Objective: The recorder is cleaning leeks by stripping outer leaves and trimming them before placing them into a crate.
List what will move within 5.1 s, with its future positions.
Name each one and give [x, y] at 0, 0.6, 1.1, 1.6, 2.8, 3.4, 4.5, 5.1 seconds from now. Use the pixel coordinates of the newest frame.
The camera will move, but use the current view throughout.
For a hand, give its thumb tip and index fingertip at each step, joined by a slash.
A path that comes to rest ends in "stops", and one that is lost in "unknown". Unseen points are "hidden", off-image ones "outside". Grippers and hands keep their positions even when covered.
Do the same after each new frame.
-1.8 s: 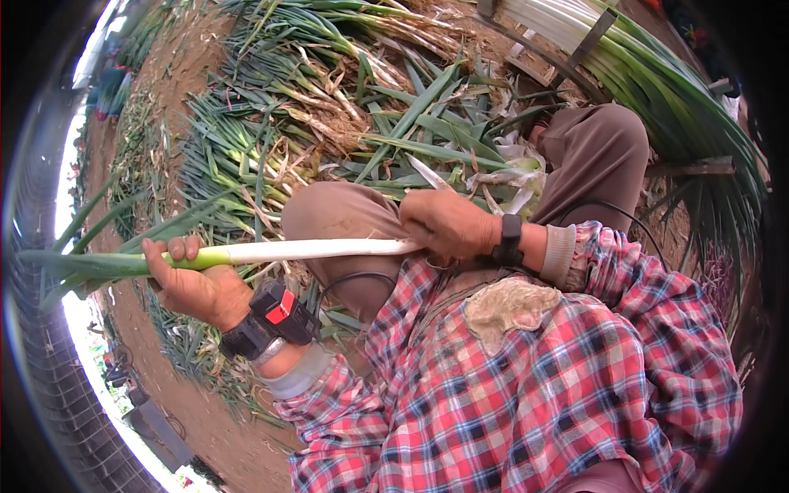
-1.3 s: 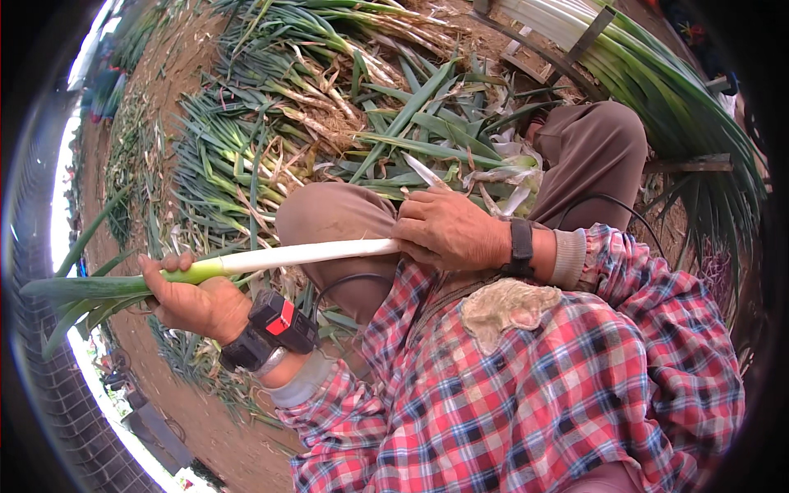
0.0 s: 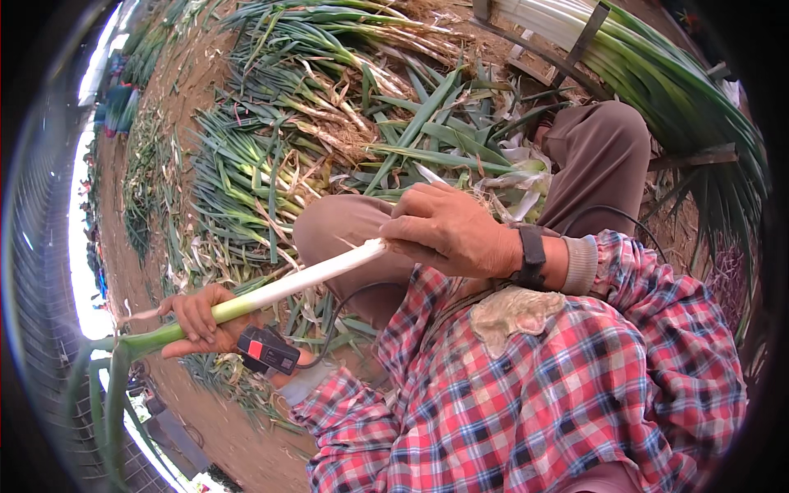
left hand: [164, 357]/[160, 309] [155, 364]/[156, 312] [149, 353]/[156, 306] [150, 357]/[156, 311] [149, 358]/[160, 325] [157, 374]/[157, 324] [155, 392]/[157, 353] [151, 386]/[158, 348]
right hand: [401, 247]/[393, 234] [388, 238]/[389, 227] [384, 242]/[382, 230] [418, 211]/[423, 200] [402, 239]/[396, 228] [396, 226]/[391, 217] [403, 243]/[409, 229] [406, 233]/[409, 222]

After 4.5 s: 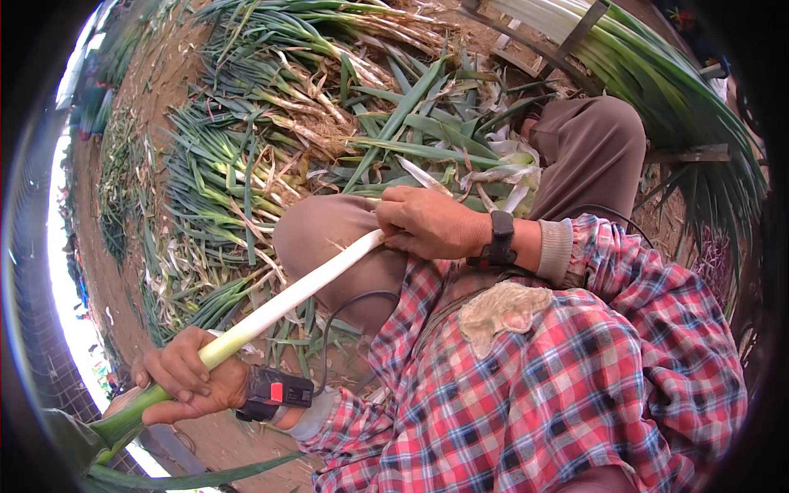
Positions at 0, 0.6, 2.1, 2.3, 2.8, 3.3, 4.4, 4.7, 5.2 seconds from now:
long white-stemmed leek: [240, 334] [240, 335] [238, 326] [234, 330] [231, 336] [224, 337] [224, 333] [220, 330] [214, 331]
thin strip of leek skin: hidden hidden hidden hidden hidden hidden [355, 256] [433, 172] hidden
left hand: [147, 423]/[144, 382] [143, 417]/[144, 376] [154, 372]/[161, 362] [154, 371]/[161, 362] [150, 378]/[155, 368] [143, 381]/[143, 362] [137, 359]/[171, 367] [134, 369]/[162, 377] [132, 364]/[155, 368]
right hand: [390, 244]/[396, 229] [393, 233]/[397, 221] [428, 175]/[418, 156] [381, 234]/[371, 217] [377, 227]/[365, 216] [368, 230]/[366, 221] [385, 256]/[394, 244] [470, 169]/[473, 161] [374, 233]/[362, 218]

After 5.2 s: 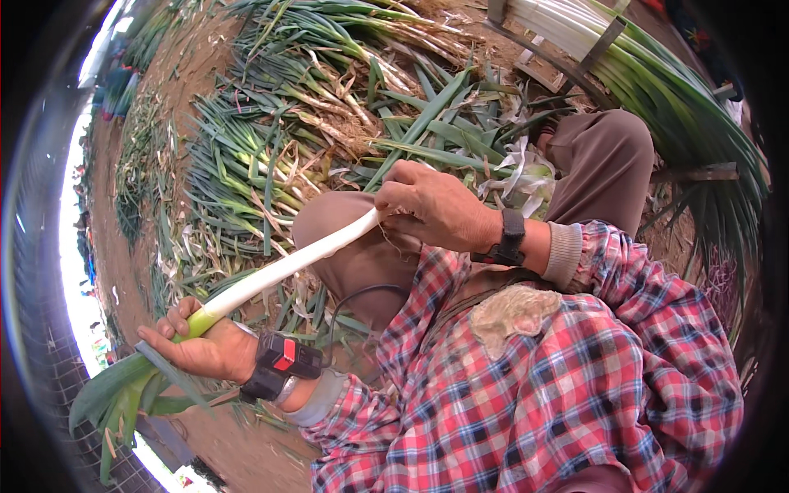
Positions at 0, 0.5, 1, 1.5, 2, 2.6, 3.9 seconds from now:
long white-stemmed leek: [227, 302] [227, 298] [225, 297] [220, 283] [203, 277] [214, 257] hidden
thin strip of leek skin: hidden hidden [344, 248] [339, 225] [333, 238] hidden hidden
left hand: [139, 329]/[162, 335] [139, 326]/[167, 338] [136, 324]/[162, 331] [156, 313]/[160, 300] [154, 317]/[138, 313] [159, 308]/[148, 284] [190, 205]/[196, 214]
right hand: [391, 225]/[381, 210] [372, 234]/[367, 220] [378, 246]/[375, 232] [374, 221]/[371, 211] [413, 191]/[409, 181] [368, 244]/[351, 207] unknown

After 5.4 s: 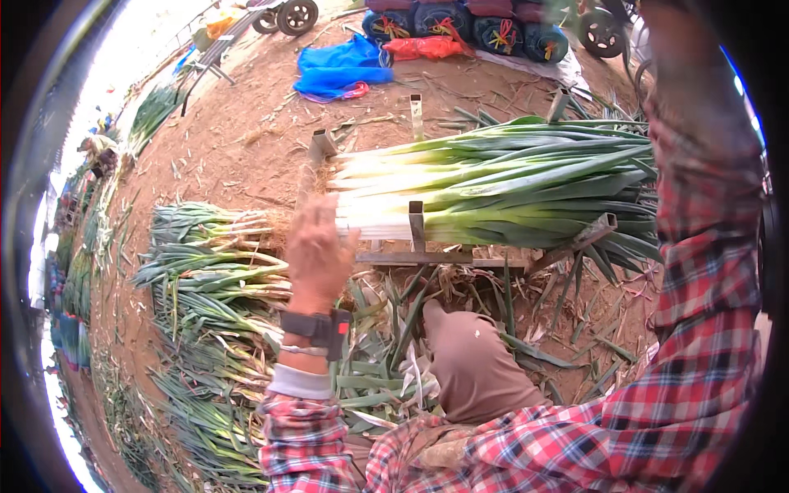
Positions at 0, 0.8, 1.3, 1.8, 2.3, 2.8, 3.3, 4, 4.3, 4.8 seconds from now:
long white-stemmed leek: hidden [433, 182] [430, 179] [449, 163] hidden hidden hidden hidden hidden hidden
thick leek with broad leaves: hidden hidden hidden [233, 358] [242, 397] [236, 400] [228, 427] [242, 458] [240, 438] [262, 481]
green outer leek leaf: hidden hidden hidden hidden hidden hidden hidden [230, 467] [309, 443] hidden
left hand: [354, 231]/[331, 192] [382, 236]/[363, 208] [387, 238]/[371, 211] [390, 225]/[378, 203] [269, 405]/[267, 411] [280, 396]/[286, 400] [302, 436]/[316, 438] [256, 454]/[255, 445] [371, 460]/[365, 459] [186, 457]/[193, 438]
right hand: outside [461, 189]/[456, 168] [467, 181]/[455, 164] [482, 160]/[471, 150] [438, 192]/[427, 177] [308, 364]/[305, 358] [282, 432]/[282, 421] [361, 485]/[337, 463] [363, 457]/[335, 434] [415, 483]/[386, 459]

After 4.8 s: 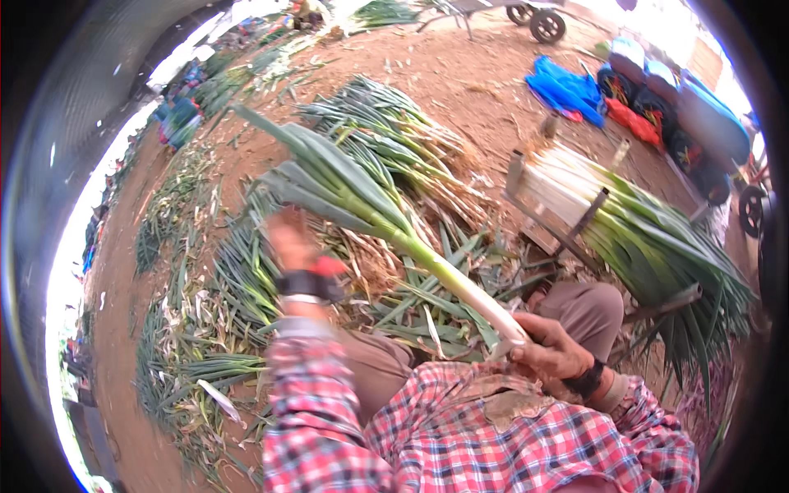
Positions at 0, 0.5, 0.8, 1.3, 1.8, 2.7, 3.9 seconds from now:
thick leek with broad leaves: [407, 243] [357, 258] [247, 264] [296, 294] [298, 294] [312, 302] [285, 310]
left hand: [294, 204]/[315, 200] [325, 216]/[338, 215] [209, 244]/[231, 237] [260, 279]/[283, 267] [250, 286]/[280, 258] [261, 285]/[302, 273] [200, 278]/[232, 278]
right hand: [515, 349]/[498, 320] [439, 304]/[404, 310] [530, 337]/[530, 338] [393, 325]/[393, 314] [415, 338]/[418, 329] [414, 281]/[409, 300] [481, 368]/[492, 362]

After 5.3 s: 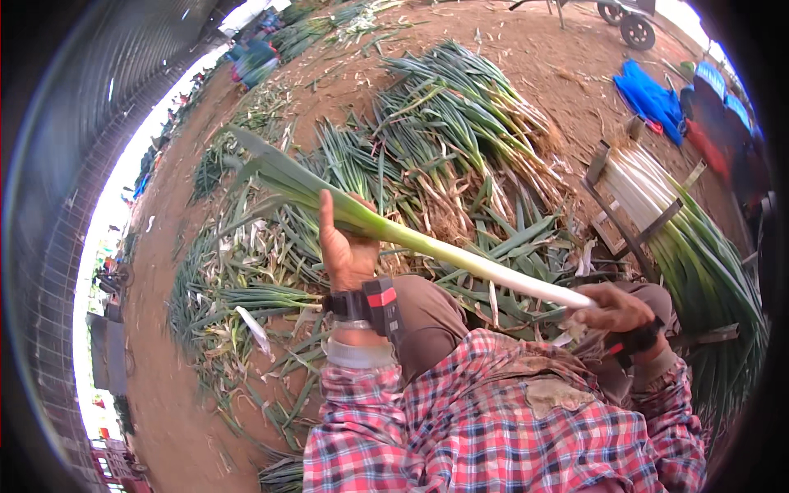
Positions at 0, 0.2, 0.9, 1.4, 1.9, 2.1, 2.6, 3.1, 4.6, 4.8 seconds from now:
thick leek with broad leaves: [388, 230] [443, 214] [634, 196] [747, 146] [744, 167] [743, 171] [683, 215] [685, 220] [684, 203] [675, 199]
left hand: [319, 191]/[336, 192] [319, 184]/[336, 177] [500, 170]/[512, 163] [577, 217]/[584, 181] [641, 193]/[644, 173] [641, 205]/[644, 187] [637, 207]/[641, 188] [648, 199]/[651, 181] [650, 205]/[644, 188] [652, 206]/[646, 191]
right hand: [574, 320]/[566, 312] [655, 236]/[641, 221] [642, 189]/[607, 158] unknown

